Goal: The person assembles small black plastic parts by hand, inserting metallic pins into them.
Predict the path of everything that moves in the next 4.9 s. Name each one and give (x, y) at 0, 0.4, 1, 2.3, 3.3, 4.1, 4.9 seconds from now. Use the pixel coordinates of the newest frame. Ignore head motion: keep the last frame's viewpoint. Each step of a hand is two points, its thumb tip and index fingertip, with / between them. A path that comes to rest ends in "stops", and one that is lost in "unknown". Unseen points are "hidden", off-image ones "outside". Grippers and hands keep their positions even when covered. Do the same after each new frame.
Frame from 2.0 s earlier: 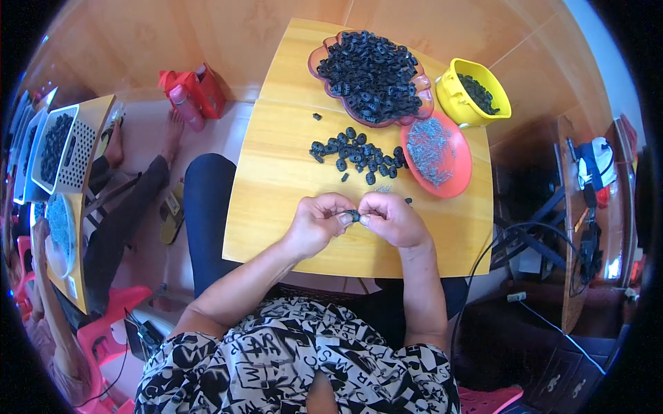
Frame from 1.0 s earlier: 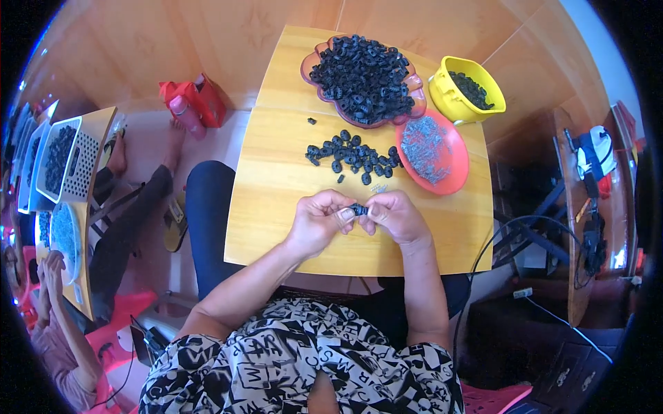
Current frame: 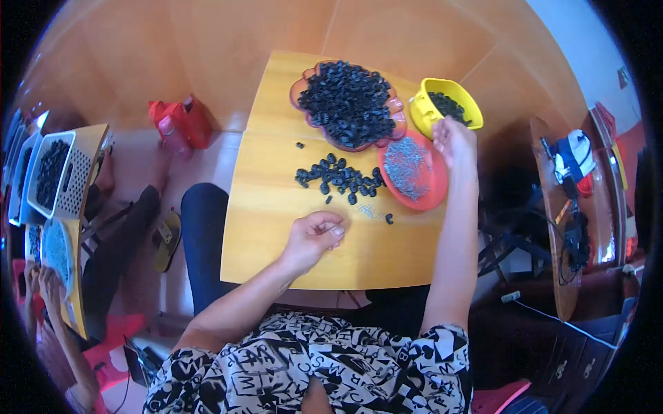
small black plastic part: hidden hidden hidden hidden (345, 213) (323, 230) (324, 224)
left hand: (341, 230)/(341, 221) (321, 207)/(327, 197) (326, 202)/(329, 196) (321, 206)/(327, 193) (340, 215)/(342, 207) (323, 233)/(324, 228) (320, 226)/(322, 220)
right hand: (448, 119)/(441, 125) (390, 205)/(392, 202) (360, 214)/(364, 209) (364, 214)/(366, 211) (364, 220)/(364, 214) (337, 241)/(334, 230) (342, 211)/(344, 208)

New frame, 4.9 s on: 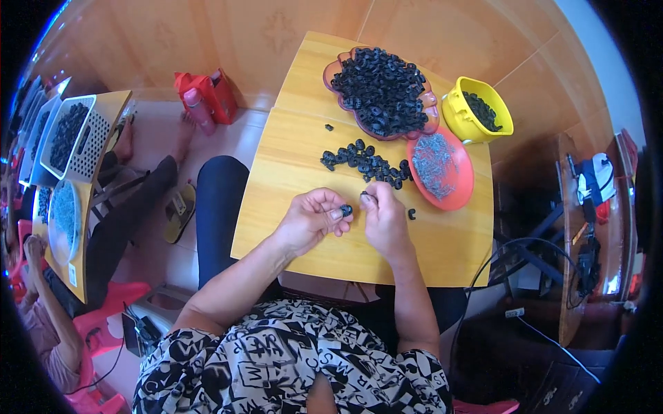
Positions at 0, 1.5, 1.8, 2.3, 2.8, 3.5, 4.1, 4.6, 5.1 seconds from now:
small black plastic part: (346, 210) (350, 216) (351, 223) (352, 226) (349, 229) (355, 215) hidden hidden hidden
left hand: (341, 212)/(344, 206) (347, 218)/(354, 212) (349, 224)/(357, 221) (349, 225)/(357, 224) (348, 229)/(356, 229) (350, 220)/(356, 212) (351, 227)/(353, 211) (327, 192)/(327, 170) (340, 190)/(345, 181)
right hand: (366, 200)/(368, 197) (362, 221)/(361, 215) (362, 226)/(361, 218) (360, 230)/(359, 218) (355, 233)/(353, 225) (371, 217)/(364, 213) (488, 115)/(484, 117) (422, 196)/(423, 192) (403, 209)/(402, 198)

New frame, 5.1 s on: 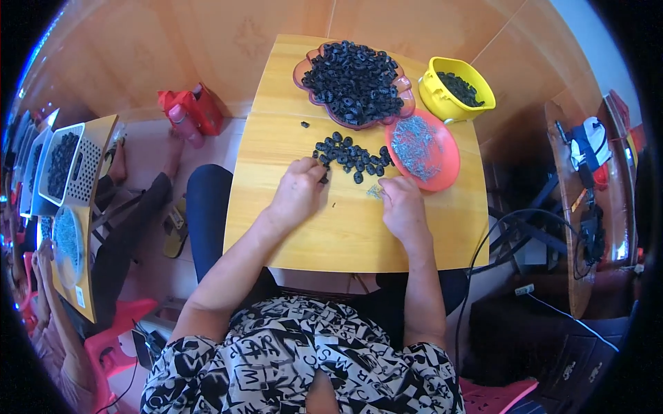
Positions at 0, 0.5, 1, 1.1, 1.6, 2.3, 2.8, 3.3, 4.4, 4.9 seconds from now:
small black plastic part: (323, 179) (327, 183) (327, 183) (327, 183) (327, 183) (336, 190) (336, 213) (336, 219) (336, 212) (333, 218)
left hand: (320, 183)/(324, 173) (317, 189)/(326, 176) (308, 171)/(312, 162) (309, 171)/(312, 162) (315, 182)/(324, 176) (331, 199)/(338, 187) (336, 221)/(338, 213) (336, 225)/(340, 218) (334, 216)/(338, 209) (332, 220)/(338, 218)
right hand: (386, 195)/(384, 184) (397, 202)/(395, 192) (392, 191)/(394, 191) (393, 192)/(393, 190) (387, 192)/(388, 188) (364, 203)/(363, 197) (349, 214)/(350, 211) (348, 220)/(350, 215) (347, 213)/(346, 209) (342, 220)/(343, 218)

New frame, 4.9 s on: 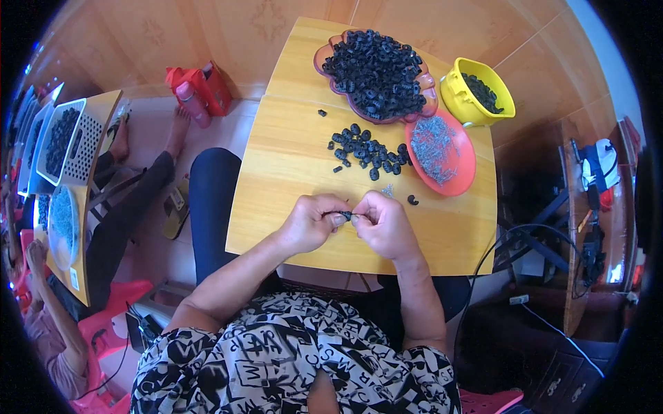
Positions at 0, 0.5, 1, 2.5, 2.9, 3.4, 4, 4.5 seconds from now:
left hand: (345, 218)/(351, 216) (347, 224)/(352, 221) (349, 216)/(353, 203) (356, 192)/(360, 180) (347, 195)/(341, 183) (354, 202)/(353, 193) (347, 195)/(344, 189) (350, 197)/(346, 192)
right hand: (356, 218)/(357, 217) (353, 223)/(353, 225) (367, 202)/(364, 205) (422, 200)/(425, 192) (392, 203)/(391, 192) (393, 194)/(393, 187) (374, 204)/(382, 184) (402, 201)/(404, 193)

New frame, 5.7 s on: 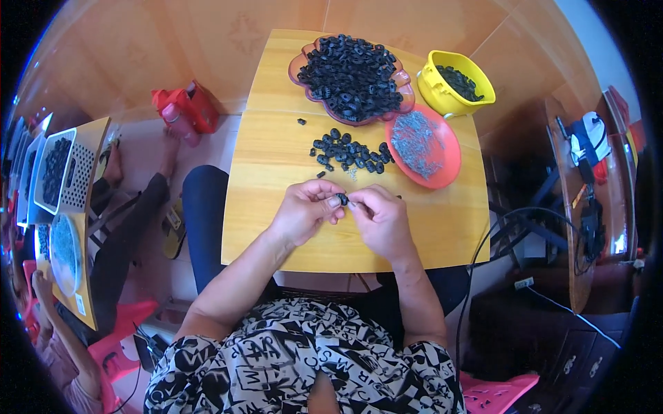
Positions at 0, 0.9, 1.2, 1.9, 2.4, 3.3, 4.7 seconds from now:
small black plastic part: (342, 199) (343, 209) (331, 186) (321, 179) (322, 182) (339, 201) (319, 180)
left hand: (337, 201)/(341, 193) (341, 212)/(345, 207) (323, 190)/(328, 183) (313, 180)/(318, 176) (315, 183)/(321, 178) (336, 204)/(339, 198) (312, 182)/(316, 179)
right hand: (356, 203)/(355, 197) (352, 206)/(355, 199) (413, 188)/(412, 184) (366, 176)/(373, 171) (370, 178)/(370, 169) (359, 203)/(357, 194) (347, 183)/(350, 181)

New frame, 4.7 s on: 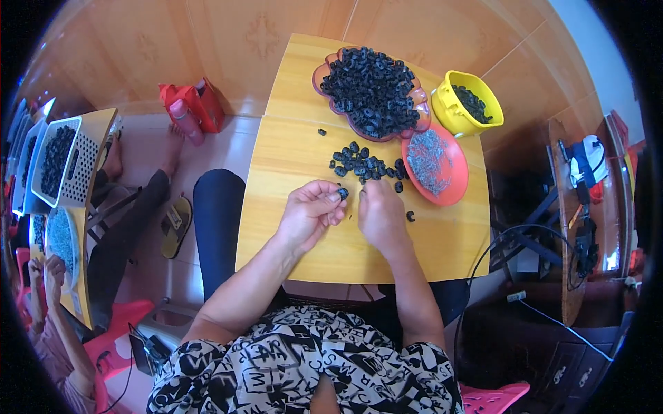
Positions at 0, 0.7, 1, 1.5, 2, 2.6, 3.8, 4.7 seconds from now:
small black plastic part: (342, 194) (358, 212) (358, 216) (358, 222) (359, 227) (360, 212) hidden hidden
left hand: (335, 195)/(339, 192) (353, 215)/(356, 209) (356, 220)/(359, 215) (357, 224)/(360, 222) (356, 227)/(358, 227) (358, 220)/(359, 208) (382, 215)/(381, 209) (353, 223)/(356, 205)
right hand: (366, 197)/(369, 195) (369, 212)/(367, 205) (370, 217)/(368, 210) (366, 226)/(365, 223) (368, 226)/(365, 224) (375, 209)/(371, 211) (483, 206)/(480, 204) (457, 210)/(458, 201)

